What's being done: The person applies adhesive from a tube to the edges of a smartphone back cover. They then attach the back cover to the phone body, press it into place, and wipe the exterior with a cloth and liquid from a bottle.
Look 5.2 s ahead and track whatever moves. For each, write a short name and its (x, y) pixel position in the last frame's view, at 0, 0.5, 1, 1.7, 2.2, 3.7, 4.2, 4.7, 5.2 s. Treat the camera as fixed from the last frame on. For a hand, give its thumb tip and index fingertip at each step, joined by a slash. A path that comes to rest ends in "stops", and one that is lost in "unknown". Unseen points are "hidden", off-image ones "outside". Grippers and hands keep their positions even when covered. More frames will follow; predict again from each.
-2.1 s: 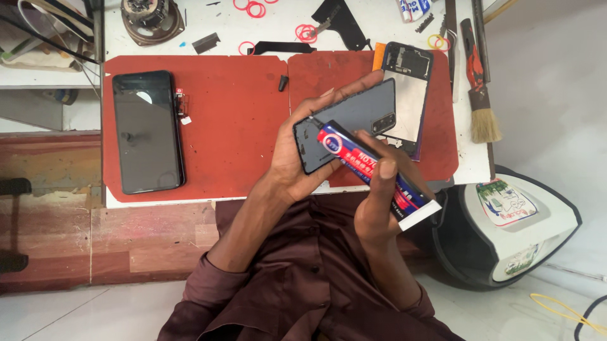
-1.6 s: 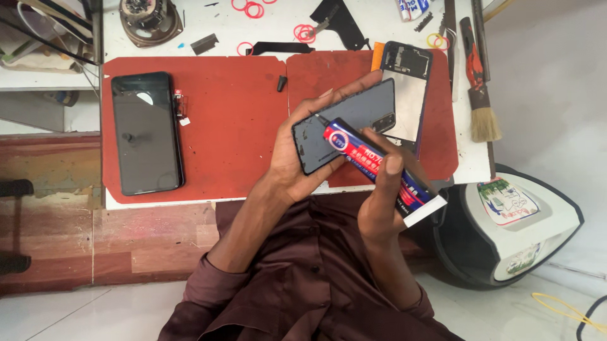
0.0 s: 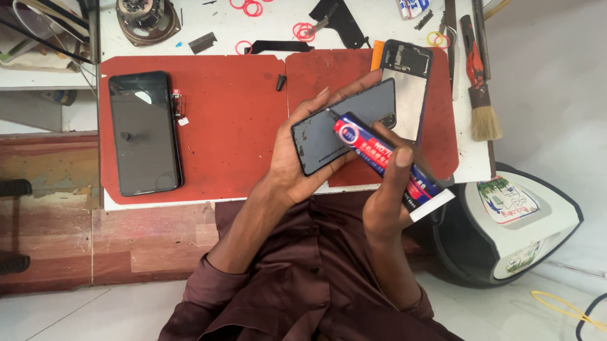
red and blue glue tube: (387, 163) (383, 164) (400, 157) (396, 157) (407, 154) (409, 151) (415, 148) (413, 148) (417, 144)
right hand: (405, 151)/(384, 129) (398, 154)/(380, 134) (418, 145)/(394, 125) (411, 147)/(389, 127) (424, 141)/(402, 123) (423, 140)/(402, 124) (433, 135)/(409, 119) (429, 136)/(409, 118) (432, 132)/(415, 115)

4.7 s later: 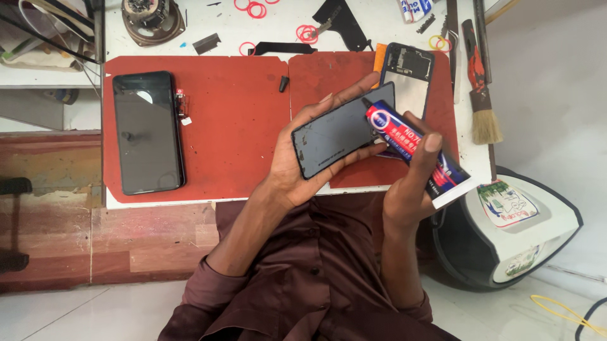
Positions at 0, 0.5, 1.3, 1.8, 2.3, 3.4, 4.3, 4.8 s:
red and blue glue tube: (416, 151) (421, 147) (429, 142) (428, 144) (433, 143) (436, 144) (441, 142) (446, 142)
left hand: (324, 94)/(371, 81) (324, 94)/(368, 77) (323, 97)/(364, 92) (325, 99)/(369, 88) (326, 98)/(372, 89) (325, 102)/(371, 89) stops
right hand: (433, 139)/(413, 121) (436, 135)/(419, 118) (445, 131)/(428, 117) (445, 132)/(427, 116) (451, 131)/(429, 117) (453, 132)/(433, 119) (458, 132)/(438, 116) (464, 132)/(446, 115)

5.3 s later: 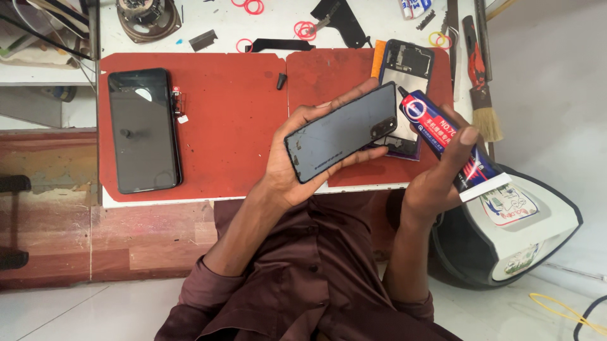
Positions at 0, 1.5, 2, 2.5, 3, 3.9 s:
red and blue glue tube: (453, 143) (222, 146) (260, 138) (275, 135) (277, 137) (253, 125)
blue phone back cover with grey inside: (341, 132) (134, 115) (171, 92) (201, 85) (202, 88) (185, 87)
small black glue tube cap: (282, 81) hidden (285, 89) (378, 90) (336, 98) (281, 109)
left hand: (320, 104)/(372, 88) (231, 157)/(215, 124) (275, 158)/(253, 125) (295, 153)/(276, 117) (301, 152)/(276, 121) (266, 145)/(247, 108)
right hand: (469, 134)/(453, 117) (298, 117)/(248, 72) (283, 96)/(286, 88) (380, 105)/(367, 86) (347, 97)/(347, 86) (237, 235)/(224, 225)

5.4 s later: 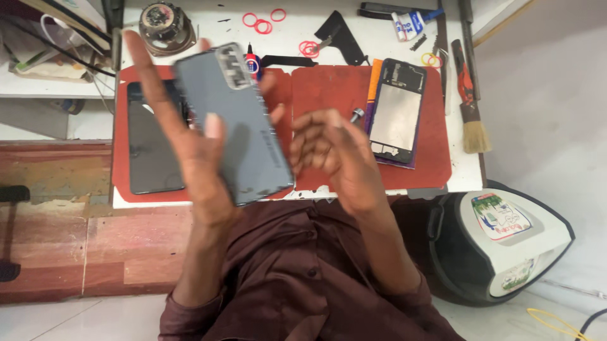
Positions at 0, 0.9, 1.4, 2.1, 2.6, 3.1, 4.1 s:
blue phone back cover with grey inside: (235, 125) (522, 113) (494, 116) (487, 127) (397, 140) stops
smartphone body with new display: (398, 111) (398, 111) (397, 112) (381, 140) (372, 129) (384, 140) (390, 142)
left hand: (226, 106)/(135, 62) (389, 98)/(387, 76) (412, 76)/(391, 74) (356, 118)/(368, 88) (333, 118)/(363, 83) (342, 119)/(367, 84) (357, 129)/(374, 97)
right hand: (333, 116)/(298, 122) (534, 150)/(514, 97) (502, 147)/(492, 103) (507, 160)/(486, 111) (376, 165)/(433, 125) (368, 165)/(422, 128) (369, 176)/(398, 139)

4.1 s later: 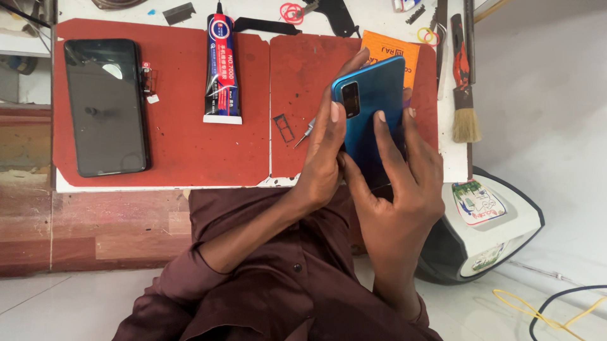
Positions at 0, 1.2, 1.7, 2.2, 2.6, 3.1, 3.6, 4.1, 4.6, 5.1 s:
blue phone back cover with grey inside: (374, 118) (425, 105) (423, 100) (417, 103) (404, 102) (406, 113) (403, 125) (396, 131) (382, 124) (371, 109)
smartphone body with new display: (372, 119) (423, 100) (422, 97) (416, 100) (404, 100) (405, 114) (402, 126) (395, 132) (381, 124) (371, 110)
left hand: (332, 105)/(355, 65) (387, 96)/(395, 96) (390, 90)/(400, 89) (385, 92)/(402, 75) (379, 85)/(390, 75) (404, 93)/(393, 77) (401, 97)/(392, 92) (389, 85)/(391, 95) (368, 70)/(380, 74) (348, 59)/(357, 79)
right hand: (347, 159)/(379, 117) (416, 94)/(447, 80) (474, 85)/(452, 69) (429, 85)/(463, 63) (421, 73)/(441, 69) (427, 82)/(443, 69) (422, 87)/(434, 83) (451, 90)/(443, 73) (409, 110)/(434, 46) (398, 114)/(420, 62)

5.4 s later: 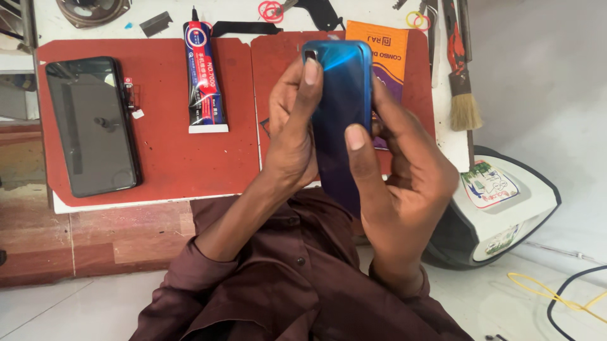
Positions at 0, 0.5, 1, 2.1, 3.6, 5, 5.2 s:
blue phone back cover with grey inside: (341, 121) (355, 139) (369, 145) (309, 94) (286, 97) hidden hidden
smartphone body with new display: (343, 121) (355, 139) (369, 143) (307, 94) (286, 97) (295, 108) (295, 113)
left hand: (309, 71)/(340, 63) (334, 109)/(329, 110) (353, 134)/(332, 119) (270, 36)/(328, 4) (221, 57)/(281, 14) (301, 90)/(344, 63) (305, 103)/(344, 97)
right hand: (354, 127)/(380, 86) (399, 114)/(401, 96) (417, 130)/(398, 106) (357, 139)/(362, 120) (305, 162)/(333, 132) (348, 161)/(331, 144) (341, 170)/(328, 148)

